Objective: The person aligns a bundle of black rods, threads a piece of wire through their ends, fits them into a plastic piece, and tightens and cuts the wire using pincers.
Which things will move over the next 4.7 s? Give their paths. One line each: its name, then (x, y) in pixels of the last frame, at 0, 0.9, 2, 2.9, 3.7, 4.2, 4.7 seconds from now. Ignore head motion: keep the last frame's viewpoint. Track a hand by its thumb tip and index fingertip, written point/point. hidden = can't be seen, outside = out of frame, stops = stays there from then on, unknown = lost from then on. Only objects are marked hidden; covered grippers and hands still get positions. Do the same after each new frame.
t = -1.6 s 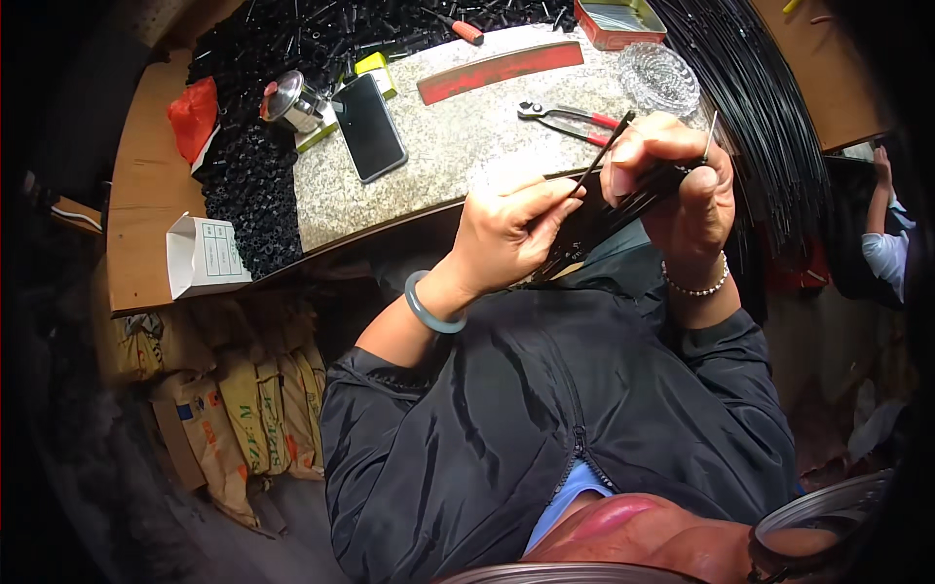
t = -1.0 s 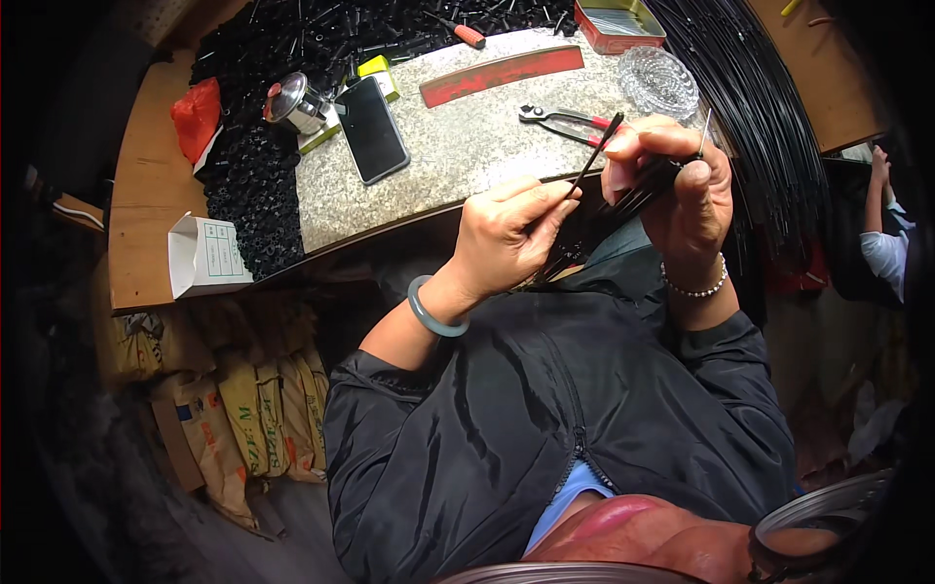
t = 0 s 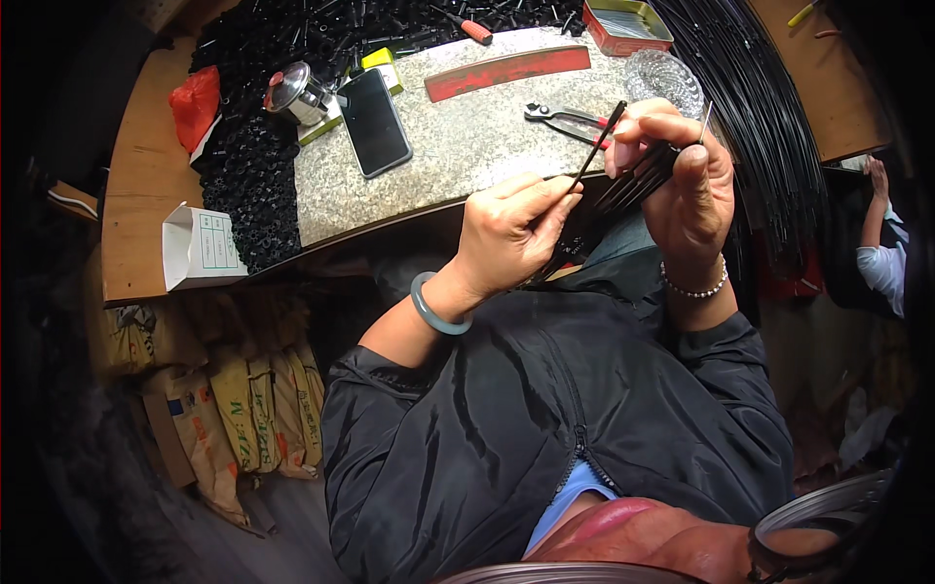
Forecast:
bundle of black rods: (617, 199) (609, 191) (604, 172) (588, 175) (597, 176) (590, 180) (582, 169)
thin metal wire: (706, 121) (696, 110) (682, 114) (625, 118) hidden hidden hidden
round black plastic hub: hidden hidden hidden (583, 16) (606, 88) (601, 100) (585, 75)
left hand: (571, 203)/(573, 185) (568, 198)/(569, 181) (526, 172)/(527, 148) (597, 24)/outside (618, 142)/(621, 62) (609, 147)/(613, 76) (584, 85)/(600, 43)
right hand: (702, 162)/(632, 118) (694, 145)/(628, 105) (660, 139)/(618, 79) (577, 170)/(583, 147) (633, 160)/(599, 125) (581, 187)/(577, 132) (588, 171)/(563, 159)

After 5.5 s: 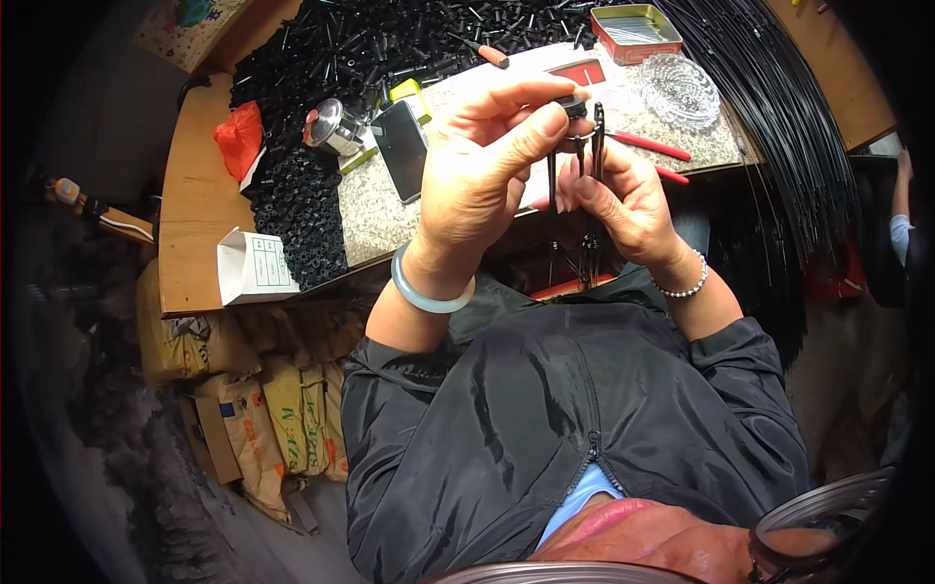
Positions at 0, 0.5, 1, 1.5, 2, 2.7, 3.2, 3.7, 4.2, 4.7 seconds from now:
bundle of black rods: (583, 181) (585, 175) (585, 184) (584, 192) (592, 188) (577, 221) (548, 200) (530, 200) (472, 206) (470, 193)
thin metal wire: hidden hidden hidden hidden hidden (587, 146) (566, 118) (555, 166) (490, 178) (494, 167)
round black plastic hub: (571, 108) (572, 98) (575, 117) (575, 123) (585, 105) (557, 141) (528, 121) (518, 173) (454, 184) (463, 174)
red-handled pincers: (631, 149) (631, 149) (631, 149) (631, 149) (631, 149) (631, 149) (631, 149) (631, 149) (601, 139) (614, 145)
left hand: (543, 116)/(563, 80) (549, 105)/(570, 67) (581, 153)/(574, 92) (580, 154)/(576, 103) (582, 147)/(547, 43) (577, 163)/(581, 112) (578, 142)/(547, 40) (572, 153)/(588, 146) (501, 154)/(513, 138) (485, 144)/(503, 131)
right hand: (578, 184)/(565, 185) (578, 177)/(569, 181) (579, 175)/(564, 171) (602, 170)/(573, 162) (582, 167)/(574, 158) (595, 172)/(576, 165) (540, 176)/(531, 146) (538, 219)/(524, 189) (608, 172)/(621, 162) (637, 195)/(633, 166)

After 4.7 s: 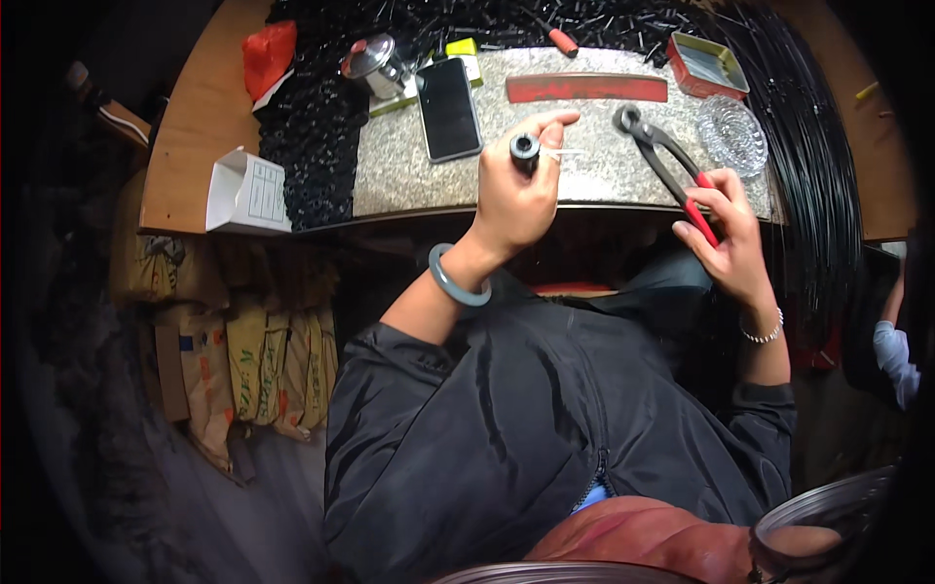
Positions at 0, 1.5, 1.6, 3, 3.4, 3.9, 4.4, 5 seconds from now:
bundle of black rods: (526, 169) (564, 205) (564, 205) (556, 199) (567, 198) (598, 210) (585, 219) (580, 213)
thin metal wire: (560, 150) (586, 191) (587, 191) hidden hidden (625, 200) (619, 205) (602, 199)
round black plastic hub: (524, 147) (566, 184) (566, 183) (555, 178) (568, 177) (602, 191) (588, 201) (579, 191)
red-handled pincers: (672, 168) (636, 239) (641, 228) (715, 110) (723, 101) (648, 294) (687, 267) (648, 320)
left hand: (559, 124)/(577, 118) (607, 166)/(628, 158) (606, 167)/(627, 159) (597, 159)/(612, 149) (606, 160)/(621, 151) (636, 177)/(651, 167) (628, 185)/(636, 191) (626, 173)/(646, 162)
right hand: (682, 222)/(687, 194) (656, 315)/(647, 246) (662, 304)/(653, 240) (724, 128)/(745, 136) (744, 130)/(745, 126) (631, 221)/(641, 195) (639, 181)/(657, 173) (595, 220)/(614, 196)

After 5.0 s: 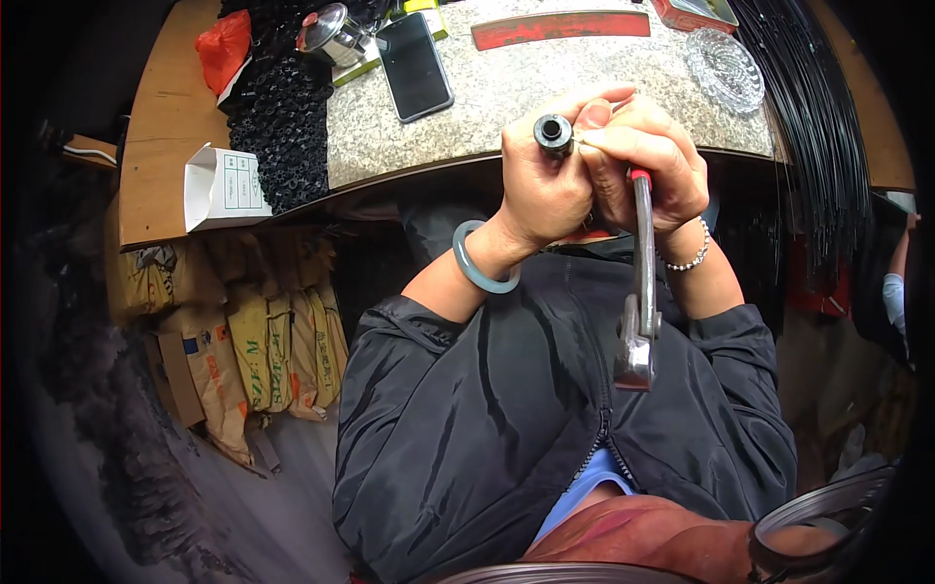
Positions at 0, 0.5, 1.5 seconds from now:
bundle of black rods: (557, 155) (541, 135) (519, 106)
thin metal wire: (579, 137) (566, 117) (539, 89)
round black plastic hub: (552, 131) (536, 109) (512, 79)
red-handled pincers: (643, 270) (644, 39) (632, 139)
left hand: (604, 107)/(626, 93) (581, 83)/(603, 67) (554, 59)/(582, 55)
right hand: (573, 161)/(591, 133) (591, 108)/(589, 76) (665, 185)/(669, 201)

